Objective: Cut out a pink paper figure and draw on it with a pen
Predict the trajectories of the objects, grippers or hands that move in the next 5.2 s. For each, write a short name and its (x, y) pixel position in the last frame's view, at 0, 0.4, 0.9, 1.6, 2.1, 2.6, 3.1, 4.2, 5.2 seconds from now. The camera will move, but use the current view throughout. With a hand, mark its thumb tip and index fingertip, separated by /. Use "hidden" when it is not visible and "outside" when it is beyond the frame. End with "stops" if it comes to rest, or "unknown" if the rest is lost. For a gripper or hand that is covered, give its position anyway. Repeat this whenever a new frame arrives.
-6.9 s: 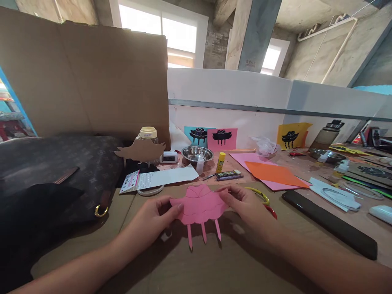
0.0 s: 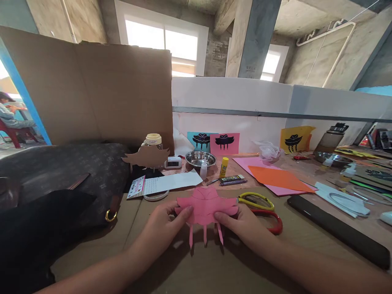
pink paper figure: (205, 207) (204, 206) (203, 208) (204, 210) (204, 200) (206, 197) (207, 202) (206, 208) (204, 208)
left hand: (194, 205)/(196, 213) (194, 204)/(195, 217) (189, 200)/(191, 217) (191, 202)/(192, 218) (191, 202)/(192, 209) (188, 198)/(190, 210) (192, 201)/(191, 210) (193, 200)/(191, 215) (195, 207)/(195, 211)
right hand: (212, 214)/(213, 222) (217, 199)/(217, 215) (219, 198)/(217, 214) (218, 198)/(222, 206) (219, 196)/(221, 206) (220, 194)/(225, 207) (220, 195)/(224, 206) (221, 196)/(225, 209) (221, 196)/(224, 210)

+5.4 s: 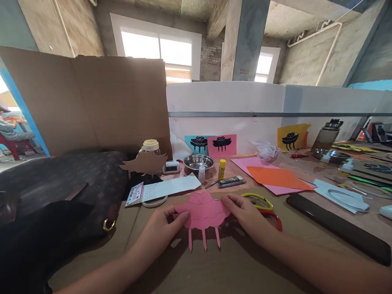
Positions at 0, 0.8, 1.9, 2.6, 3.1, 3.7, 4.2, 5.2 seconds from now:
pink paper figure: (203, 212) (203, 211) (203, 210) (204, 205) (204, 204) (209, 216) (211, 222) (217, 233)
left hand: (193, 211)/(193, 218) (194, 209)/(193, 219) (190, 206)/(189, 223) (189, 204)/(189, 225) (189, 207)/(187, 227) (198, 243)/(203, 226) (214, 278)/(211, 241) (203, 258)/(214, 240)
right hand: (219, 196)/(221, 210) (222, 193)/(222, 209) (218, 196)/(220, 209) (220, 191)/(221, 202) (218, 192)/(225, 207) (237, 211)/(234, 205) (234, 209)/(227, 201) (242, 189)/(234, 186)

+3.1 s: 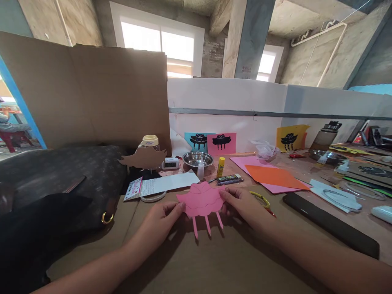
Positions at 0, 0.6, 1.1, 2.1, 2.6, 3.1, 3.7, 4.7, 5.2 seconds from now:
pink paper figure: (203, 200) (207, 212) (209, 218) (214, 229) (213, 225) (208, 226) (211, 228) (210, 230) (212, 232)
lavender pen: (230, 182) (230, 182) (230, 182) (230, 182) (227, 184) (235, 200) (251, 239) outside outside
left hand: (188, 202)/(186, 222) (196, 238)/(201, 222) (211, 272)/(208, 237) (200, 252)/(212, 235) (200, 237)/(206, 229) (195, 232)/(199, 231) (198, 241)/(202, 232) (198, 239)/(200, 235) (197, 240)/(200, 236)
right hand: (217, 189)/(223, 204) (235, 208)/(232, 202) (232, 206)/(225, 198) (240, 187)/(232, 184) (228, 184)/(227, 180) unknown

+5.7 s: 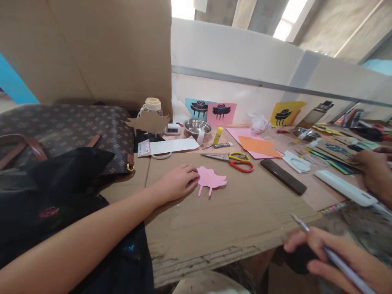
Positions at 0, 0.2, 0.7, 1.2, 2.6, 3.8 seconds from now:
pink paper figure: (209, 178) (209, 178) (208, 177) (209, 172) (211, 159) (205, 183)
lavender pen: (334, 257) (305, 226) (232, 179) (231, 172) (244, 162) (238, 163)
left hand: (198, 182)/(200, 180) (199, 182)/(201, 180) (198, 181)/(201, 180) (203, 185)/(205, 176) (192, 161)/(197, 153) (188, 205)/(204, 197)
right hand: (306, 251)/(329, 260) (270, 212)/(284, 214) (218, 179)/(226, 177) (218, 169)/(225, 167) (228, 161)/(236, 160) (221, 158)/(216, 165)

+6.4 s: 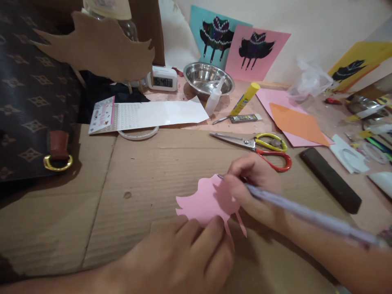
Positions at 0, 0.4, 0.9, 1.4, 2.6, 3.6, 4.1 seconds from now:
pink paper figure: hidden (209, 199) (220, 197) (223, 198) (223, 198) (213, 199) (210, 199)
lavender pen: (294, 209) (264, 182) (257, 190) (262, 190) (257, 190) (289, 182) (262, 172)
right hand: (221, 176)/(233, 186) (209, 210)/(230, 199) (292, 137)/(297, 172) (297, 143)/(296, 173) (290, 147)/(292, 172) (236, 162)/(236, 176) (216, 162)/(232, 174)

